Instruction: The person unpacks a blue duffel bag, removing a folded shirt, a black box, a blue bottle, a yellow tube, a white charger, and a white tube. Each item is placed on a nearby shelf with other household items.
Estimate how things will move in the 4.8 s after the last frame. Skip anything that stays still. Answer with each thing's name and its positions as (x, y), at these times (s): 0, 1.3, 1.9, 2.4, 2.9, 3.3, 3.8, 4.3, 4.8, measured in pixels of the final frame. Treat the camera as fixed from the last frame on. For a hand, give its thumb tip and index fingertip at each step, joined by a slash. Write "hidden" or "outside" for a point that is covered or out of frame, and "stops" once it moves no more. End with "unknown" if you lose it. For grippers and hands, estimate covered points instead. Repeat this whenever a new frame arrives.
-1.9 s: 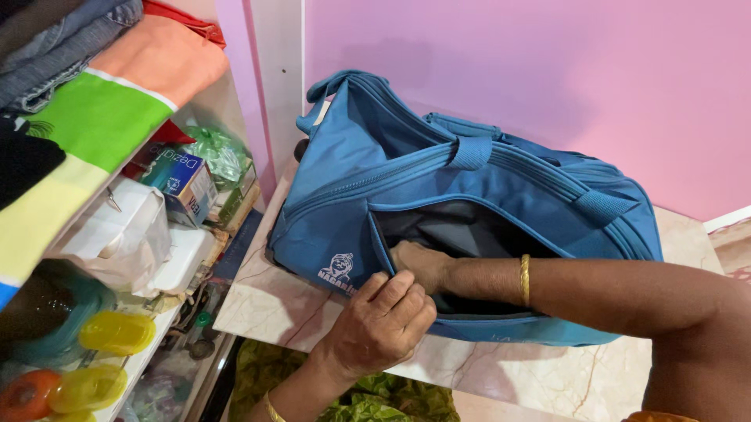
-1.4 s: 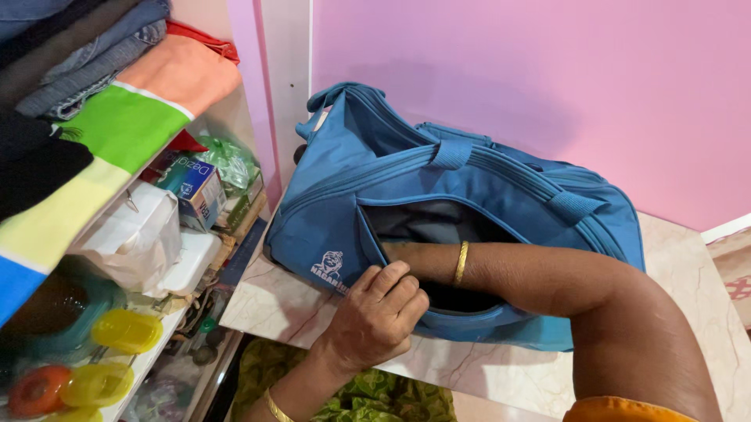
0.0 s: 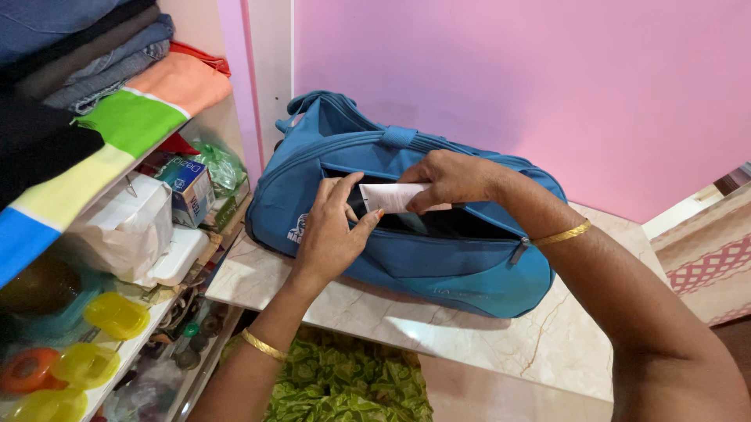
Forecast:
white tube with black cap: (401, 197) (333, 203) (221, 214) (43, 224) outside outside outside outside outside
blue duffel bag: (405, 211) (214, 182) stops
left hand: (379, 214)/(362, 172) (332, 192)/(323, 181) (231, 203)/(226, 192) (64, 208)/(55, 198) outside outside outside outside outside
right hand: (417, 211)/(401, 200) (349, 212)/(345, 200) (248, 222)/(245, 205) (93, 235)/(84, 218) outside outside outside outside outside

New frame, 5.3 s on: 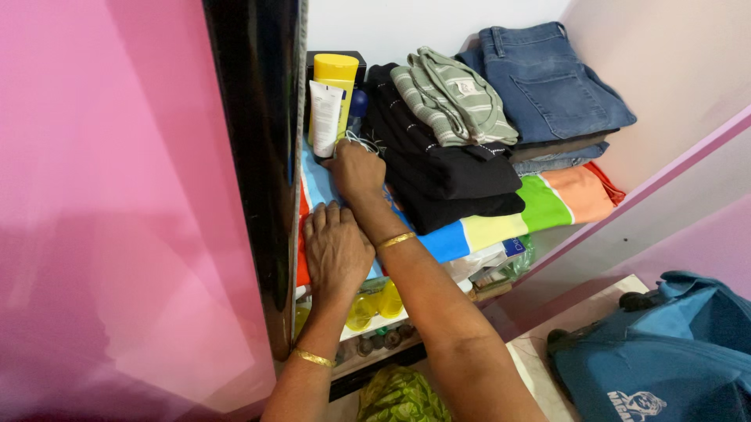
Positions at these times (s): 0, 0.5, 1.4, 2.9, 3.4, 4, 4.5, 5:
left hand: (356, 230)/(343, 214) (357, 232)/(344, 215) (359, 230)/(347, 213) (449, 242)/(447, 213) (446, 241)/(446, 205) (440, 253)/(450, 217) (386, 257)/(357, 223) (335, 232)/(297, 214)
right hand: (323, 164)/(343, 155) (325, 166)/(344, 155) (350, 197)/(357, 187) (506, 179)/(519, 169) (551, 166)/(569, 163) (508, 205)/(525, 199) (407, 250)/(404, 225) (361, 251)/(357, 223)

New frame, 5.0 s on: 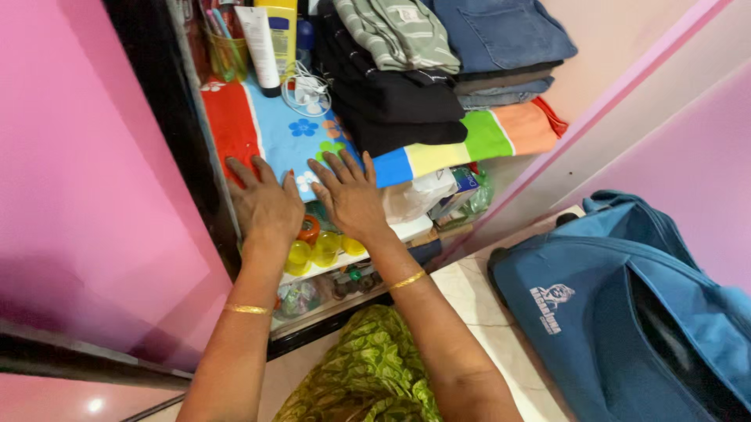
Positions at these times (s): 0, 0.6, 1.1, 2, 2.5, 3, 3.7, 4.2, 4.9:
blue duffel bag: (628, 311) (628, 311) (628, 311) (677, 351) (677, 346) (676, 346) (677, 351) (663, 345) (653, 331)
left hand: (291, 171)/(252, 154) (361, 202)/(345, 186) (589, 303)/(593, 292) outside outside outside outside outside outside
right hand: (315, 187)/(311, 161) (383, 227)/(384, 200) (584, 323)/(594, 311) outside outside outside outside outside outside

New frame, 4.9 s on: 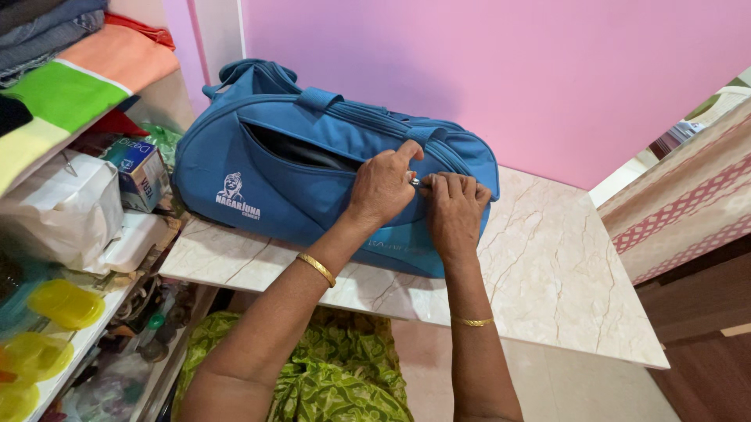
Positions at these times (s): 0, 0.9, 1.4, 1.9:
left hand: (413, 173)/(416, 155) (313, 141)/(313, 121) (237, 121)/(231, 101) (213, 114)/(208, 93)

